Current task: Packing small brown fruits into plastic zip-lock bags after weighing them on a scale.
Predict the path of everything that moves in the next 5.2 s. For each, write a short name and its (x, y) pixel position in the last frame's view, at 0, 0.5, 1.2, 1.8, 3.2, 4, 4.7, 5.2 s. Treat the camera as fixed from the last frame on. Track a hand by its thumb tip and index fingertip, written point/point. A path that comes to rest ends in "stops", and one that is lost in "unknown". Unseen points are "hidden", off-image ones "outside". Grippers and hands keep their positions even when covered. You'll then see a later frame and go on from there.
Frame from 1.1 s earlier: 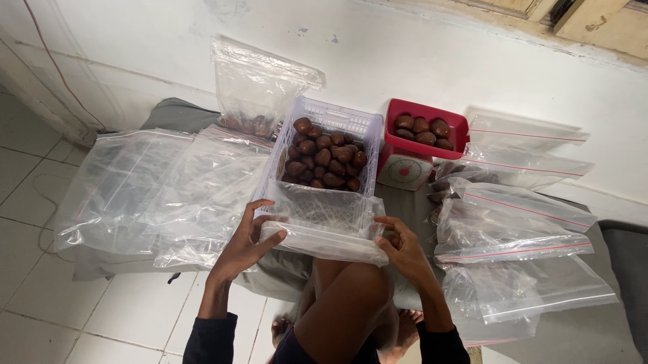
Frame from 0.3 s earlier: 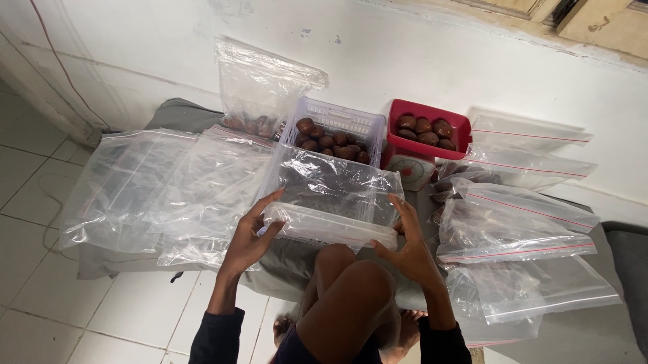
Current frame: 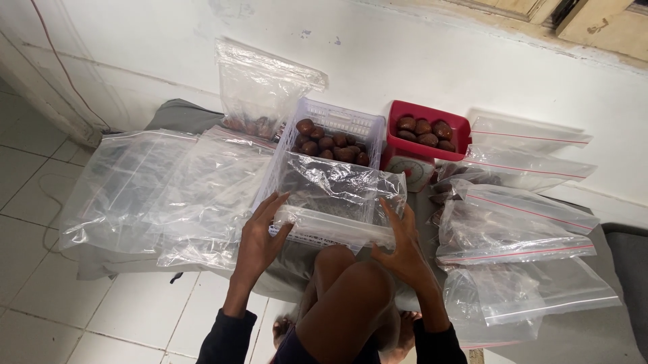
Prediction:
clear plastic zip-lock bag: (337, 204) (336, 209) (333, 204) (334, 210) (322, 241) (323, 228) (343, 224) (339, 221)
left hand: (289, 222)/(289, 193) (297, 222)/(291, 200) (283, 219)/(275, 206) (291, 220)/(287, 207) (263, 222)/(262, 224) (276, 225)/(252, 244) (288, 228)/(290, 205) (294, 236)/(285, 191)
right hand: (372, 248)/(380, 201) (378, 231)/(394, 203) (386, 226)/(390, 213) (391, 220)/(393, 209) (392, 240)/(391, 243) (388, 235)/(385, 215) (396, 231)/(413, 198) (393, 237)/(412, 201)

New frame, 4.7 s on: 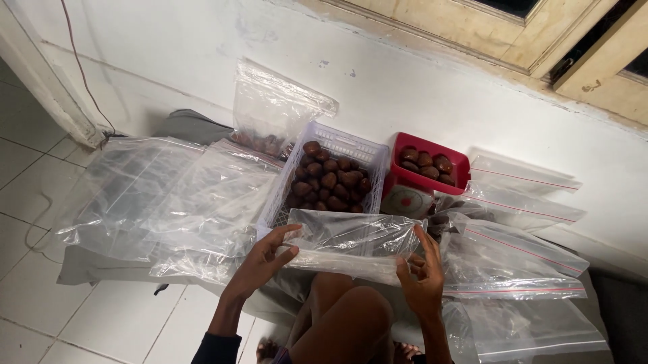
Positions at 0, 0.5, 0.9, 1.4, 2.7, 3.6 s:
clear plastic zip-lock bag: (349, 248) (345, 244) (347, 241) (352, 228) (342, 230) (330, 256)
left hand: (296, 248)/(299, 225) (301, 255)/(295, 210) (300, 245)/(301, 210) (290, 229)/(289, 217) (293, 235)/(291, 225) (278, 236)/(286, 234)
right hand: (400, 258)/(418, 228) (397, 264)/(416, 230) (391, 269)/(409, 228) (404, 251)/(420, 225) (397, 248)/(400, 234) (392, 255)/(385, 245)

